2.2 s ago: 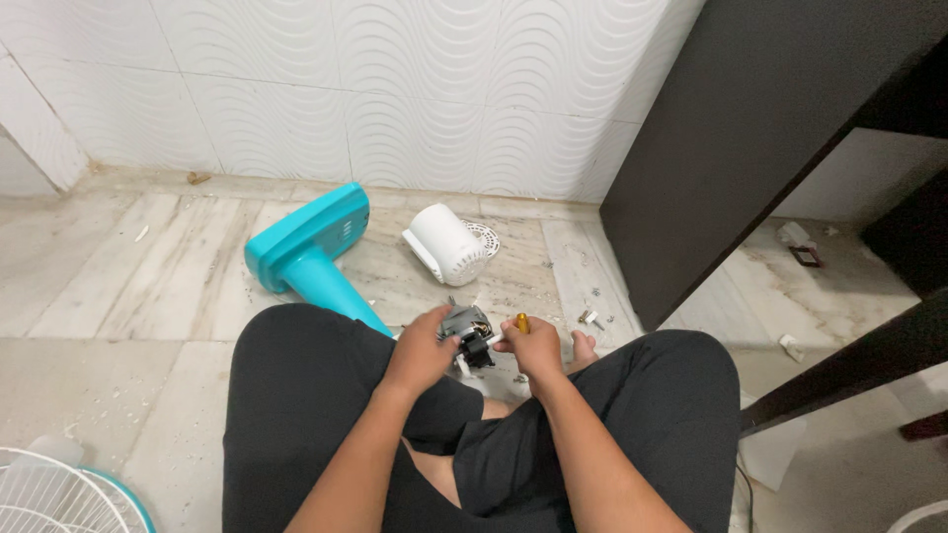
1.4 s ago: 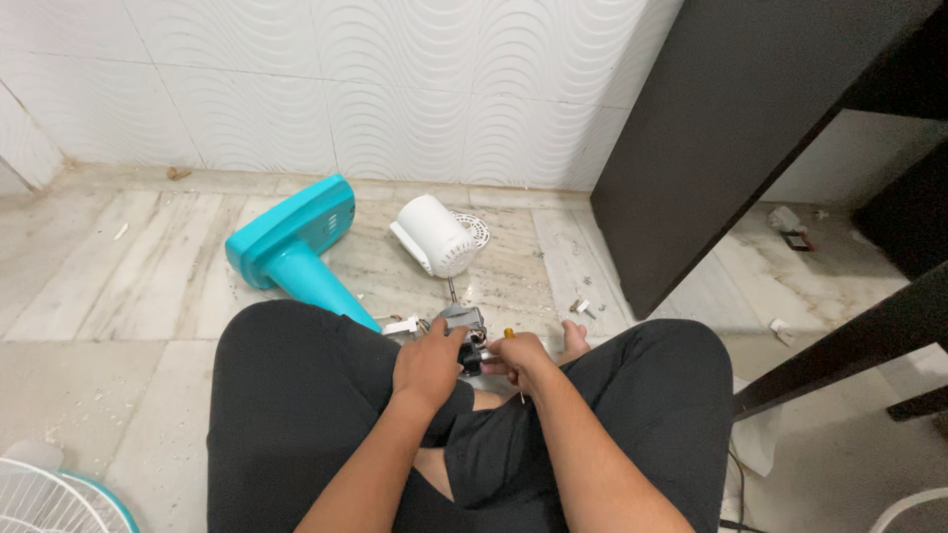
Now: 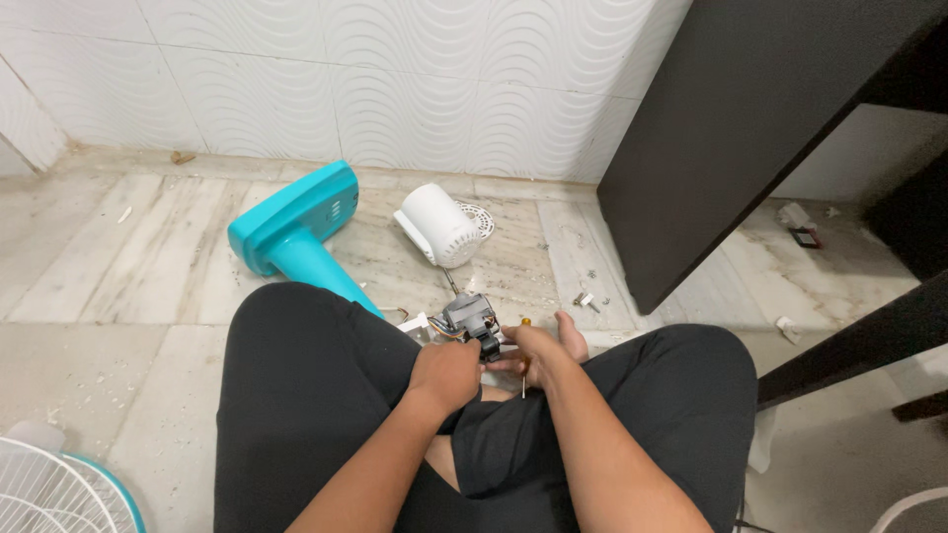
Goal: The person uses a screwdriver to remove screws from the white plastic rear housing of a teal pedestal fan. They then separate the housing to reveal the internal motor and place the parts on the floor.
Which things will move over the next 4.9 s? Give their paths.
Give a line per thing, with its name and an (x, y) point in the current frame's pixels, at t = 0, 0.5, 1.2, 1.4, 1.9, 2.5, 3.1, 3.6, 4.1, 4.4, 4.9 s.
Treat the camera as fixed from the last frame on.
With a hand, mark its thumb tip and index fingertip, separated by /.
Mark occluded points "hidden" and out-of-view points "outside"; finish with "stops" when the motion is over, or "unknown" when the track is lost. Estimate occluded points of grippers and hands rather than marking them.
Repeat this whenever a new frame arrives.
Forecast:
grey metal fan motor with black gearbox: (472, 321) (473, 314) (439, 289) (437, 286) (421, 287) (424, 290) (430, 293) (428, 304) (410, 295) (420, 304) (419, 306)
yellow-handled screwdriver: (526, 341) (528, 326) (493, 310) (490, 313) (480, 312) (505, 306) (499, 314) (485, 320) (475, 329) stops
left hand: (481, 369)/(471, 361) (484, 379)/(474, 349) (470, 326)/(470, 304) (481, 327)/(473, 299) (485, 318)/(463, 294) (473, 315)/(459, 306) (455, 301)/(447, 304) (396, 288)/(408, 288) (396, 285)/(401, 301) (406, 286)/(406, 305) (409, 291)/(410, 307)
right hand: (504, 329)/(500, 342) (504, 315)/(507, 324) (473, 311)/(478, 299) (478, 321)/(474, 300) (473, 318)/(464, 296) (472, 315)/(469, 299) (473, 315)/(468, 309) (463, 310)/(457, 315) (453, 329)/(441, 317) (448, 331)/(437, 324) (437, 332)/(436, 337)

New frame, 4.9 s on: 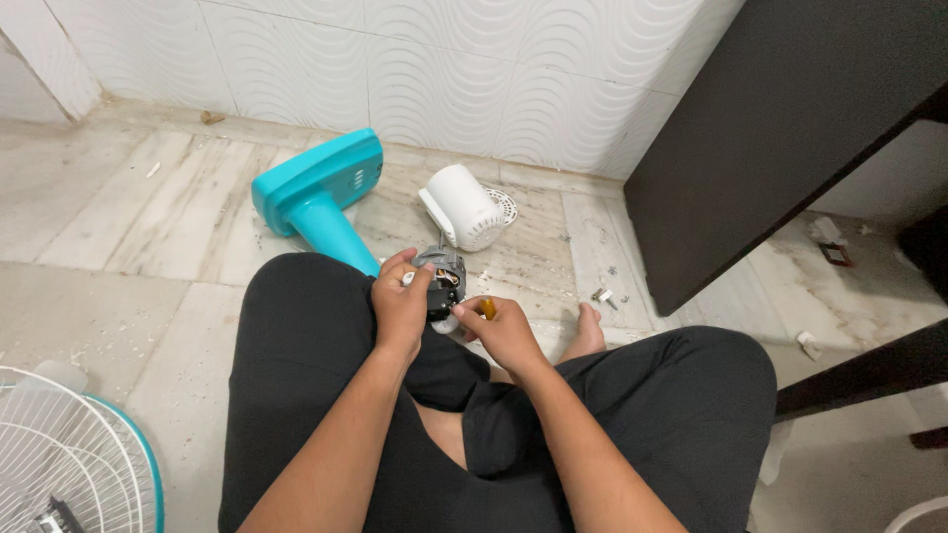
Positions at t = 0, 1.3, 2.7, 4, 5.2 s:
grey metal fan motor with black gearbox: (440, 283) (464, 254) (460, 244) (465, 262) (456, 287)
yellow-handled screwdriver: (487, 311) (653, 280) (661, 258) (518, 266) (485, 305)
left hand: (431, 267)/(431, 283) (449, 251)/(449, 266) (445, 248)/(447, 258) (451, 255)/(452, 266) (449, 278)/(450, 284)
right hand: (456, 310)/(454, 315) (644, 295)/(647, 294) (653, 267)/(655, 263) (496, 277)/(495, 274) (466, 315)/(464, 309)

